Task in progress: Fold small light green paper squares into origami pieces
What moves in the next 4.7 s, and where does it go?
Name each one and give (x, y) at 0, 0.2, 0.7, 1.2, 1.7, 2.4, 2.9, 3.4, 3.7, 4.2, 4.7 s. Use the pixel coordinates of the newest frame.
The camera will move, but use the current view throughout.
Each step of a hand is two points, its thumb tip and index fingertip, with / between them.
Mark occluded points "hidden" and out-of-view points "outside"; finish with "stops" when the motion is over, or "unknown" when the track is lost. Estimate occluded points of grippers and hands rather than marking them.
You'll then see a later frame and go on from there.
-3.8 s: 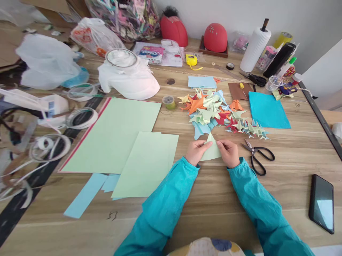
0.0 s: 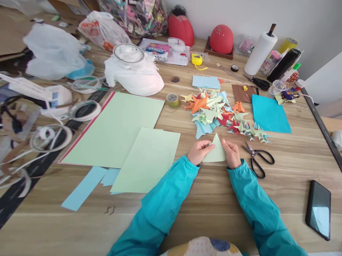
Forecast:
light green folded origami paper: (216, 151) (216, 151) (215, 151) (217, 152) (217, 143) (223, 147) (222, 149) (219, 153) (220, 151) (219, 151) (222, 145)
left hand: (218, 145)/(215, 150) (217, 144)/(214, 149) (216, 143)/(214, 148) (219, 149)/(215, 154) (212, 139)/(216, 138) (222, 148)/(218, 148) (222, 153)/(217, 151) (218, 152)/(214, 153) (216, 150)/(216, 143) (213, 149)/(214, 144) (216, 149)/(214, 147)
right hand: (222, 141)/(223, 151) (224, 141)/(225, 151) (219, 145)/(219, 151) (219, 149)/(220, 152) (230, 139)/(221, 139) (219, 145)/(220, 141) (219, 146)/(219, 143) (216, 149)/(216, 149) (218, 146)/(218, 145) (217, 150)/(215, 144) (213, 154)/(217, 146)

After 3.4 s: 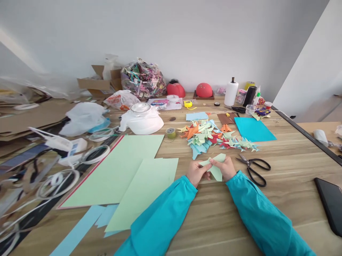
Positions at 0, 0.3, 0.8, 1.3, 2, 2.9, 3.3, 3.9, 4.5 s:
light green folded origami paper: (215, 166) (216, 165) (214, 164) (215, 157) stops
left hand: (213, 165)/(211, 168) (211, 164)/(212, 159) (208, 162)/(209, 159) (210, 161)/(209, 161) (214, 164)/(212, 162) (214, 165)/(212, 166) (214, 164)/(213, 161) stops

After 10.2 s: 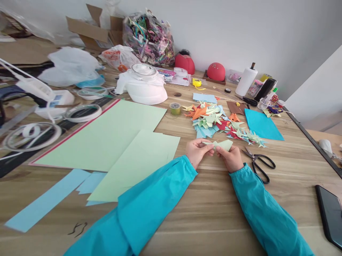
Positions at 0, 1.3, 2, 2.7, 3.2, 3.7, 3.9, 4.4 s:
light green folded origami paper: (222, 145) (221, 148) (219, 145) (217, 142) (219, 143) (214, 139) (216, 141) (219, 142)
left hand: (216, 144)/(212, 143) (219, 149)/(215, 147) (216, 145)/(213, 144) (214, 141)/(210, 140) (218, 147)/(211, 135) (213, 142)/(206, 134) (214, 143)/(209, 137) (218, 146)/(213, 145)
right hand: (216, 148)/(217, 151) (213, 152)/(214, 155) (213, 152)/(215, 153) (218, 146)/(221, 155) (216, 150)/(216, 150) (222, 144)/(230, 152) (223, 143)/(227, 150) (219, 146)/(219, 148)

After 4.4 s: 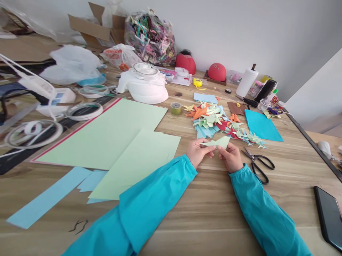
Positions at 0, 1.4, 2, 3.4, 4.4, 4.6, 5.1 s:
light green folded origami paper: (220, 142) (219, 148) (215, 161) (213, 160) stops
left hand: (218, 146)/(213, 146) (220, 152)/(220, 147) (210, 159)/(211, 159) (211, 159)/(213, 159) (209, 156)/(208, 158) (208, 158)/(204, 160) (209, 160)/(204, 163)
right hand: (219, 146)/(220, 148) (219, 148)/(217, 146) (215, 160)/(213, 159) (216, 160)/(215, 160) (215, 161)/(217, 163) (214, 162)/(213, 162) (214, 162)/(216, 167)

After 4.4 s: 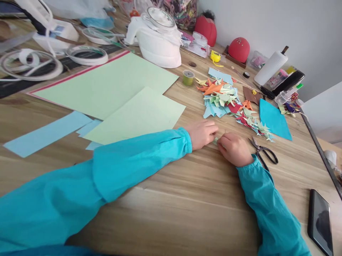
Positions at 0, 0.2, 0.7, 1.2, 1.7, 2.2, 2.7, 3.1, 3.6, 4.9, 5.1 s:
left hand: (215, 135)/(212, 138) (213, 137)/(208, 139) (215, 139)/(207, 141) (211, 136)/(205, 140) (211, 139)/(206, 140) (211, 142)/(203, 143) (209, 136)/(201, 138) (210, 140)/(202, 140) (206, 137)/(202, 139) (203, 140)/(198, 141) (209, 145)/(200, 146)
right hand: (219, 142)/(220, 145) (218, 143)/(217, 143) (218, 143)/(219, 148) (217, 145)/(217, 150) (218, 144)/(216, 147) (218, 144)/(217, 147) (215, 147)/(217, 151) (217, 145)/(217, 150) (220, 144)/(218, 148) (218, 145)/(215, 149) (217, 148)/(215, 152)

